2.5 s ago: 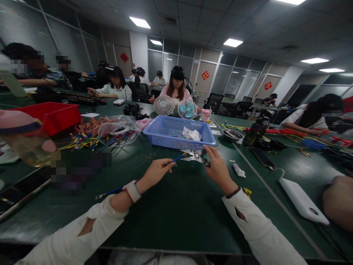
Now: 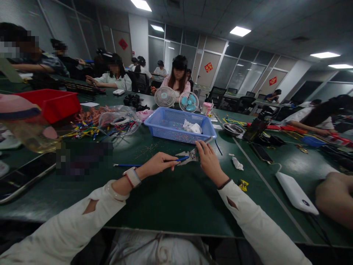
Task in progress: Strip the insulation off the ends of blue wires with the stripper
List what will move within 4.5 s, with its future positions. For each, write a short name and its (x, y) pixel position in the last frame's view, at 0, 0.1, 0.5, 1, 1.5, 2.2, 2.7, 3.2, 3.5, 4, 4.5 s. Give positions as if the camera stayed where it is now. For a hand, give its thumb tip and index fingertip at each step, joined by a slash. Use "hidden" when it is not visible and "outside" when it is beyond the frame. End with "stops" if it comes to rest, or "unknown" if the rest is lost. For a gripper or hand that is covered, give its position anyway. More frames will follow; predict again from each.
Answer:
blue wire: (170, 161) (170, 161) (170, 160) (169, 161) (169, 160) (171, 160) (171, 159) (170, 158) (170, 158) (168, 154) (168, 148)
gray-handled wire stripper: (196, 155) (196, 155) (196, 156) (196, 157) (198, 156) (205, 151) (209, 138) (205, 143) (205, 141) (206, 146) (203, 151)
left hand: (179, 163)/(179, 168) (179, 163)/(180, 166) (178, 164)/(178, 169) (177, 165)/(181, 167) (178, 162)/(182, 164) (177, 161)/(180, 162) (176, 160)/(179, 158) (176, 159)/(179, 157) (176, 158)/(179, 157) (175, 154)/(177, 156) (176, 148)/(173, 150)
right hand: (204, 156)/(195, 142) (204, 156)/(195, 143) (202, 155)/(196, 146) (203, 155)/(198, 149) (205, 160)/(198, 152) (212, 156)/(206, 146) (207, 145)/(207, 142) (203, 139)/(200, 141) (202, 140)/(200, 143) (202, 149)/(203, 143) (200, 154)/(201, 147)

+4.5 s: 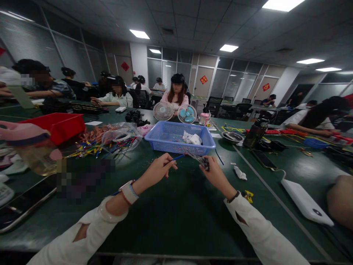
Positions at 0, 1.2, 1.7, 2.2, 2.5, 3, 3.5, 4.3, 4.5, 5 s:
blue wire: (168, 162) (170, 164) (170, 166) (170, 166) stops
gray-handled wire stripper: (204, 162) (202, 165) (200, 167) (200, 171) (199, 174) (195, 177) (194, 177) (196, 176) (194, 176) (192, 175)
left hand: (176, 161)/(174, 164) (178, 163)/(179, 162) (178, 165)/(180, 164) (178, 164)/(180, 165) (178, 164)/(180, 164) (179, 166)/(180, 169) (179, 167)/(180, 169) (180, 169)/(181, 174) (179, 169)/(179, 177) (177, 166)/(179, 170)
right hand: (201, 165)/(202, 158) (200, 169)/(201, 162) (198, 170)/(198, 165) (198, 173)/(200, 177) (194, 179)/(197, 188) (190, 183)/(191, 191) (191, 183)/(190, 190) (191, 180)/(192, 188) (190, 180)/(189, 189) (189, 179)/(185, 186)

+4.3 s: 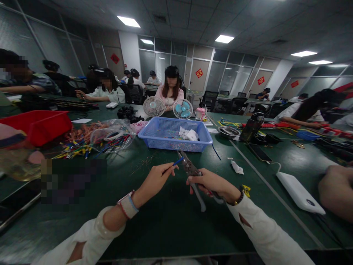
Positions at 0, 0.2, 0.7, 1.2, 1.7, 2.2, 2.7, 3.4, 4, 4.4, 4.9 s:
blue wire: (169, 169) (168, 169) (167, 167) (162, 159) (159, 158) (166, 168) (167, 170) stops
gray-handled wire stripper: (194, 174) (191, 174) (189, 173) (193, 172) (205, 163) (199, 161) (197, 162) stops
left hand: (176, 168)/(178, 173) (175, 167)/(175, 176) (173, 164)/(175, 168) (166, 160)/(169, 161) (164, 159)/(165, 161) (171, 169)/(172, 169) (172, 170)/(173, 171) stops
right hand: (189, 178)/(189, 186) (187, 178)/(186, 188) (186, 177)/(182, 185) (192, 179)/(184, 184) (201, 170)/(195, 172) (202, 164)/(195, 152) (203, 165)/(195, 150) stops

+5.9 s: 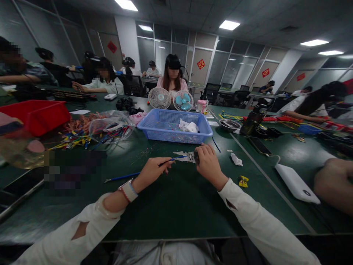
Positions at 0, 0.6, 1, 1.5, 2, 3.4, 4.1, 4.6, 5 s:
blue wire: (165, 162) (165, 163) (166, 162) (166, 162) (165, 164) (172, 161) (172, 160) (171, 159) (167, 157)
gray-handled wire stripper: (196, 158) (196, 158) (197, 158) (199, 154) (197, 154) (192, 154) (196, 153) (206, 133) (203, 138)
left hand: (173, 162)/(175, 163) (172, 162)/(174, 163) (173, 162)/(174, 163) (174, 163)/(175, 164) (173, 164)/(175, 170) (177, 163)/(178, 163) (177, 162)/(178, 163) (174, 161)/(176, 163) (169, 156)/(172, 160)
right hand: (199, 159)/(195, 152) (200, 160)/(197, 155) (199, 160)/(197, 157) (205, 155)/(200, 149) (206, 156)/(196, 147) (198, 156)/(196, 146) (201, 153)/(199, 151) (208, 141)/(209, 141) unknown

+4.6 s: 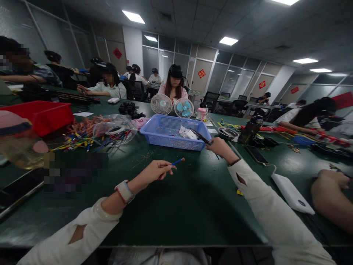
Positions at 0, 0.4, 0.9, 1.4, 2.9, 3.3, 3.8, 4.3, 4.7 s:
blue wire: (172, 165) (167, 163) (171, 165) (167, 163) (165, 166) stops
gray-handled wire stripper: (205, 140) (203, 145) (200, 152) (198, 159) (196, 170) (193, 171) (199, 165) (198, 164) (195, 170)
left hand: (174, 167)/(176, 169) (170, 161)/(172, 166) (172, 165)/(173, 169) (170, 164)/(169, 165) (170, 166)/(174, 169) (171, 166)/(174, 169) (170, 165)/(172, 167) stops

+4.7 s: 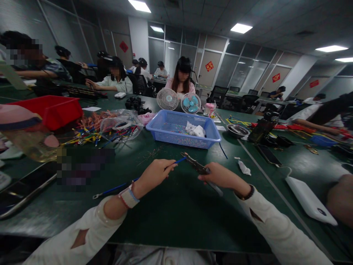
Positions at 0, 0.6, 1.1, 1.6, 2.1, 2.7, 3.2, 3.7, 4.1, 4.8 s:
blue wire: (170, 165) (170, 164) (168, 161) (166, 157) (170, 164) (175, 164) stops
gray-handled wire stripper: (202, 170) (198, 174) (195, 171) (209, 159) (205, 159) (202, 161) (201, 161) (201, 163) stops
left hand: (176, 165)/(178, 167) (177, 163)/(175, 171) (174, 161)/(175, 161) (171, 156)/(173, 159) (174, 165)/(177, 163) (176, 167)/(178, 164) (176, 166)/(179, 164) (175, 167)/(179, 164) (176, 167)/(180, 165) (176, 168)/(180, 167)
right hand: (198, 178)/(206, 183) (193, 181)/(194, 188) (194, 178)/(187, 181) (206, 167)/(202, 164) (208, 164)/(202, 149) (209, 166)/(201, 148) (210, 166)/(201, 149) (208, 166)/(200, 157) (207, 168)/(200, 159) (207, 168)/(201, 163)

